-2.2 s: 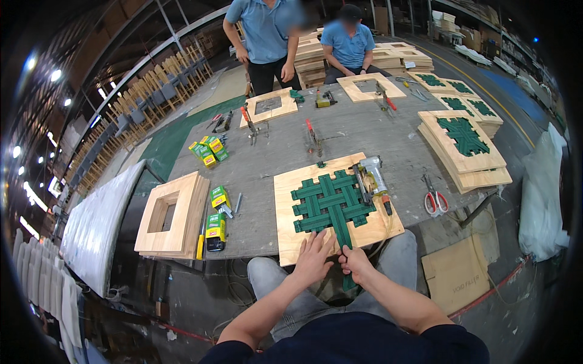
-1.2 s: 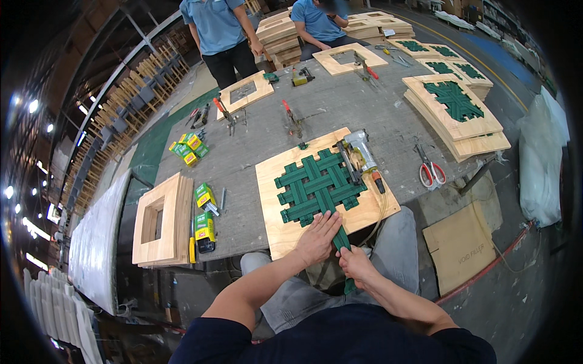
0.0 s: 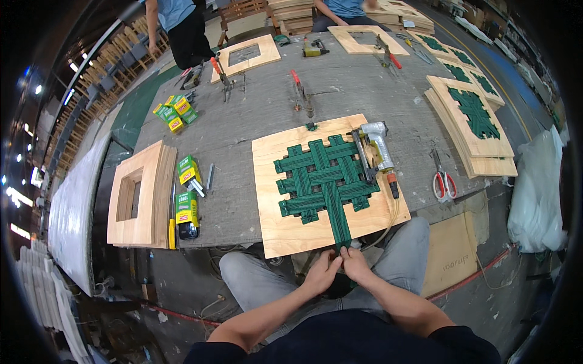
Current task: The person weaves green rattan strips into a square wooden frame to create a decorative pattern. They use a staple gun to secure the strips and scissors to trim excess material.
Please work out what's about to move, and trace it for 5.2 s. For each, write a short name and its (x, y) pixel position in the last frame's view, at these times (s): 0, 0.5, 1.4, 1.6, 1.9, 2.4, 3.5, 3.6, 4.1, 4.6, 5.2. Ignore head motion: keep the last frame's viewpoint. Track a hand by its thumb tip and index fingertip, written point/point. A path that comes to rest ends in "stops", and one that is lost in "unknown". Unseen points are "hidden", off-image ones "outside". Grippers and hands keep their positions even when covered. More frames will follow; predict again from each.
long green webbing strap: (343, 243) (344, 239) (351, 238) (352, 236) (356, 236) (356, 237) (350, 235) (352, 233) (317, 243) (320, 237) (321, 238)
silver pneumatic staple gun: (376, 151) (376, 151) (386, 150) (408, 169) (364, 233) (355, 232) (351, 237) (361, 238) (366, 239) (356, 232) (344, 235)
left hand: (340, 257)/(336, 249) (352, 242)/(349, 250) (351, 236)/(347, 219) (349, 233)/(347, 220) (324, 223)/(338, 214) (321, 226)/(335, 216) (352, 235)/(349, 223) (355, 240)/(353, 233) (325, 186)/(332, 198) (331, 180)/(337, 189) (331, 179)/(337, 189)
right hand: (342, 247)/(341, 256) (343, 249)/(339, 253) (385, 154)/(387, 143) (404, 154)/(410, 155) (361, 224)/(364, 221) (350, 228)/(354, 226) (345, 231)/(349, 228) (355, 230)/(359, 226) (356, 226)/(360, 223) (348, 224)/(352, 223) (338, 228)/(344, 222)

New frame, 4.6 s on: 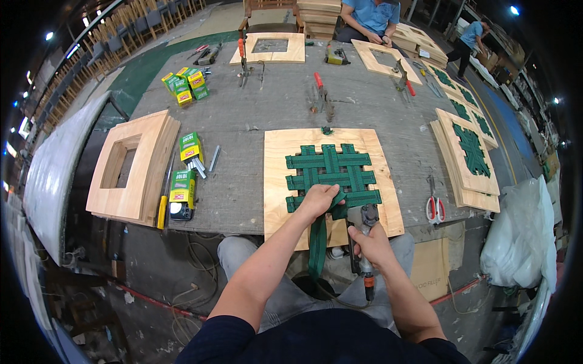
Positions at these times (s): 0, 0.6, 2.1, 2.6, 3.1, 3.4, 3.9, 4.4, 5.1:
long green webbing strap: (318, 238) (318, 240) (318, 262) (322, 237) (321, 233) (319, 239) (317, 243) (315, 270) (306, 264)
silver pneumatic staple gun: (363, 238) (353, 239) (412, 210) (412, 210) (412, 210) (412, 210) (412, 210) (412, 210) (400, 204)
red and white scissors: (435, 204) (435, 204) (436, 198) (435, 201) (403, 223) (381, 220) (370, 221) (415, 206) (435, 204)
left hand: (338, 185)/(340, 194) (338, 184)/(341, 195) (343, 227)/(333, 221) (332, 190)/(336, 199) (333, 179)/(336, 192) (334, 186)/(336, 200) (337, 192)/(338, 205) (312, 248)/(317, 254) (290, 235)/(299, 240)
right hand: (349, 229)/(352, 229) (341, 232)/(346, 227) (420, 210)/(431, 201) (429, 211)/(440, 197) (395, 227)/(397, 206) (378, 225)/(374, 208) (369, 225)/(363, 209) (406, 202)/(415, 191) (387, 200)/(397, 195)

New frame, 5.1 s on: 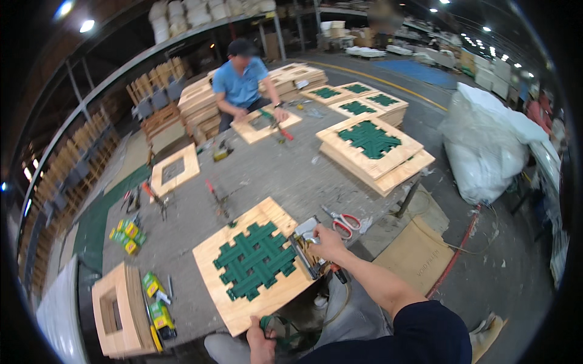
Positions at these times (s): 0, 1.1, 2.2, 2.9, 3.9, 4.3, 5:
long green webbing strap: (279, 329) (255, 319) (273, 271) (247, 274) (267, 284) (272, 288) (305, 273)
silver pneumatic staple gun: (312, 245) (332, 217) stops
left hand: (252, 315)/(261, 314) (240, 308)/(225, 292) (255, 268)/(250, 269) (235, 260)/(236, 260) (229, 255)/(232, 259) (228, 249)/(227, 245) (221, 243)/(218, 243)
right hand: (312, 245)/(319, 234) (279, 305)/(273, 297) (287, 273)/(284, 262) (247, 264)/(249, 271) (261, 281)/(262, 281) (282, 300)/(289, 288) (317, 277)/(313, 263)

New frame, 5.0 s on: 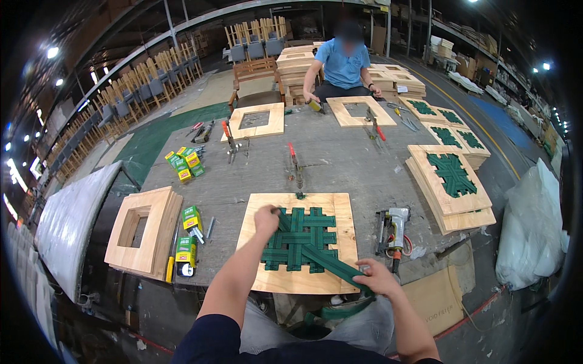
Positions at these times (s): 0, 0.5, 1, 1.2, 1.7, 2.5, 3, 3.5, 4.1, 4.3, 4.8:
long green webbing strap: (344, 271) (346, 276) (323, 270) (318, 270) (322, 270) (317, 264) (323, 265) (334, 271) (331, 270) (324, 269) (320, 269)
silver pneumatic staple gun: (393, 231) (393, 231) (393, 231) (393, 231) (393, 231) (393, 231) (393, 231) (395, 230) (397, 217) (390, 188) (286, 206)
left hand: (279, 209)/(275, 207) (280, 213)/(281, 216) (284, 225)/(284, 234) (281, 226)/(283, 233) (282, 233)/(278, 233) (271, 232)/(268, 214) (276, 224)/(273, 213) stops
right hand: (355, 280)/(356, 265) (363, 266)/(365, 261) (292, 226)/(291, 221) (289, 229)/(287, 224) (288, 228)/(287, 225) (274, 210)/(275, 209) (278, 202)/(280, 200) (399, 224)/(408, 224) (399, 210)/(404, 202) (385, 179)/(389, 175) (273, 206)/(279, 204)

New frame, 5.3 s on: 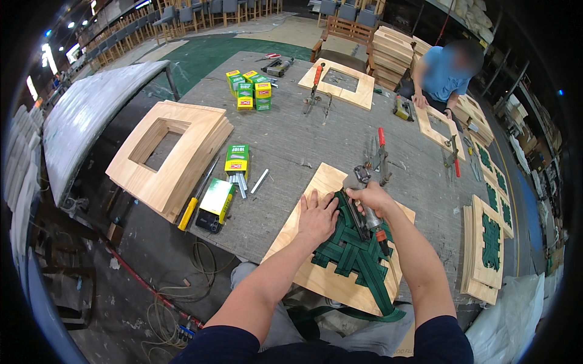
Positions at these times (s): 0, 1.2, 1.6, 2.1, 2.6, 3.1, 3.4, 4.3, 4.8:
square wooden frame with green webbing: (346, 237) (346, 237) (346, 237) (346, 237) (346, 237) (349, 236) (346, 233) (341, 226) (341, 226)
long green webbing strap: (379, 291) (378, 291) (378, 291) (389, 301) (389, 301) (389, 301) (389, 301) (381, 322) (372, 325)
silver pneumatic staple gun: (364, 201) (360, 208) (363, 205) (429, 257) (421, 273) stops
left hand: (338, 212)/(337, 198) (334, 212)/(335, 204) (334, 211)/(335, 202) (331, 211)/(333, 203) (309, 256)/(307, 242) (310, 258)/(308, 247) (302, 243)/(299, 233) (359, 286)/(353, 292) (352, 298)/(351, 296)
right hand: (347, 192)/(352, 195) (341, 199)/(348, 200) (345, 195)/(352, 196) (426, 237)/(423, 240) (422, 269)/(427, 269) (377, 302)/(384, 303) (366, 304)/(374, 304) (350, 319)/(356, 315) (360, 318)/(361, 313)

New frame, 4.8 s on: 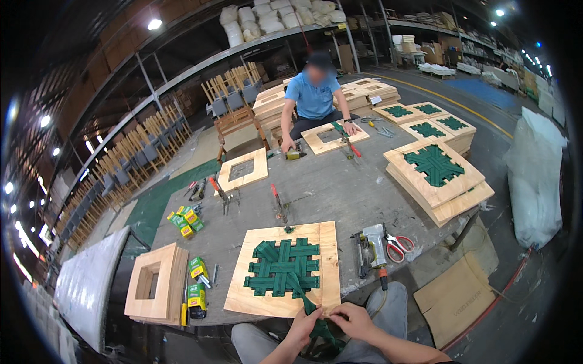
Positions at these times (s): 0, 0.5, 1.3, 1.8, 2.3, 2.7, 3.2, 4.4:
long green webbing strap: (314, 316) (323, 321) (309, 312) (324, 306) (328, 308) (328, 307) (330, 310) (341, 313)
left hand: (321, 309)/(323, 309) (346, 325)/(358, 326) (299, 294)/(294, 283) (307, 290)/(301, 279) (327, 315)/(320, 287) (325, 323)/(321, 292) (337, 325)/(341, 297) (328, 316)/(339, 295)
right hand: (333, 319)/(332, 315) (313, 284)/(311, 300) (306, 282)/(307, 291) (336, 311)/(338, 322) (352, 316)/(355, 328) (353, 317)/(356, 329) (346, 317)/(349, 329) (350, 328)/(354, 339)

